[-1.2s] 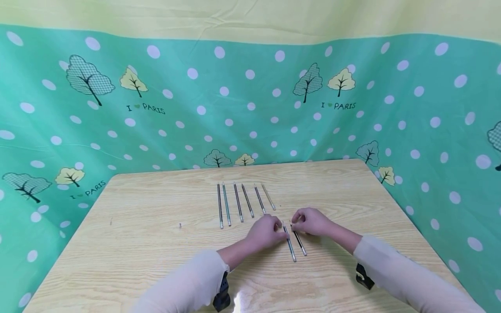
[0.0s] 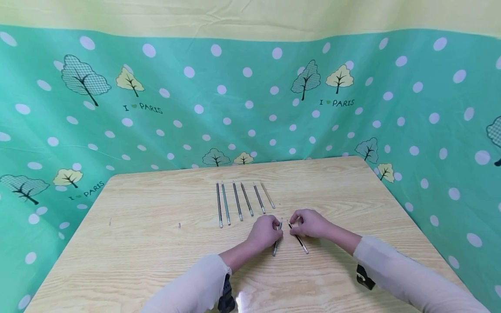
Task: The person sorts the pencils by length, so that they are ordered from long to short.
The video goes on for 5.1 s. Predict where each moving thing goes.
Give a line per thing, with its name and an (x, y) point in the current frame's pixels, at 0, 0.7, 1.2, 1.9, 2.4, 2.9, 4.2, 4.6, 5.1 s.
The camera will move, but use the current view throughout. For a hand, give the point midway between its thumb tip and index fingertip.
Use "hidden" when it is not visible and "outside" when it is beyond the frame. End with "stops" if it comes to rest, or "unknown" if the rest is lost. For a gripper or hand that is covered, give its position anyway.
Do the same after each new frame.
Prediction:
light blue pencil: (278, 237) (276, 237) (268, 235) (260, 231) (257, 228) (256, 226) (257, 224) (260, 220) (267, 211)
short black pencil: (298, 237) (300, 237) (299, 236) (289, 226) (281, 223) (274, 224) (273, 222) (280, 219) (289, 215)
left hand: (277, 232) (275, 231) (268, 228) (258, 221) (254, 217) (251, 216) (252, 212) (255, 207) (263, 197)
right hand: (288, 230) (289, 232) (289, 230) (281, 216) (273, 214) (266, 213) (265, 211) (272, 208) (282, 203)

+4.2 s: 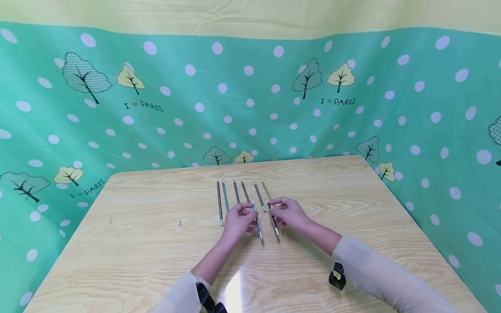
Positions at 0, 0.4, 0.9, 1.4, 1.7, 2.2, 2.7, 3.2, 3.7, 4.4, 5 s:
light blue pencil: (258, 223) (261, 218) (268, 210) (277, 198) stops
short black pencil: (273, 221) (280, 218) (289, 214) (291, 212) (294, 211) (294, 210) (296, 209) (297, 209) (301, 205) (303, 201) (301, 196)
left hand: (253, 210) (256, 205) (263, 196) (272, 188) (272, 184) (272, 182) (272, 183) (272, 183) (273, 184) (274, 193) (275, 191)
right hand: (265, 209) (273, 206) (283, 202) (286, 200) (288, 200) (288, 200) (290, 199) (292, 198) (295, 194) (297, 189) (296, 184)

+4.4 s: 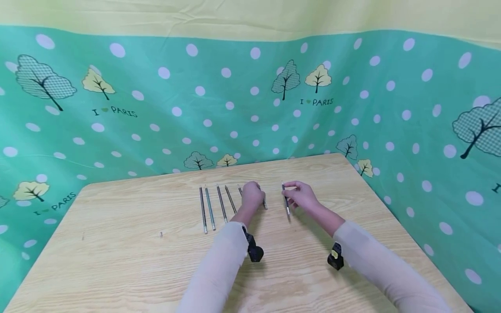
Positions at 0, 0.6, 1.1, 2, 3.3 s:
short black pencil: (287, 202) (285, 198) (280, 195) (275, 194) (270, 195)
right hand: (281, 190) (279, 185) (275, 185) (269, 185) (264, 187)

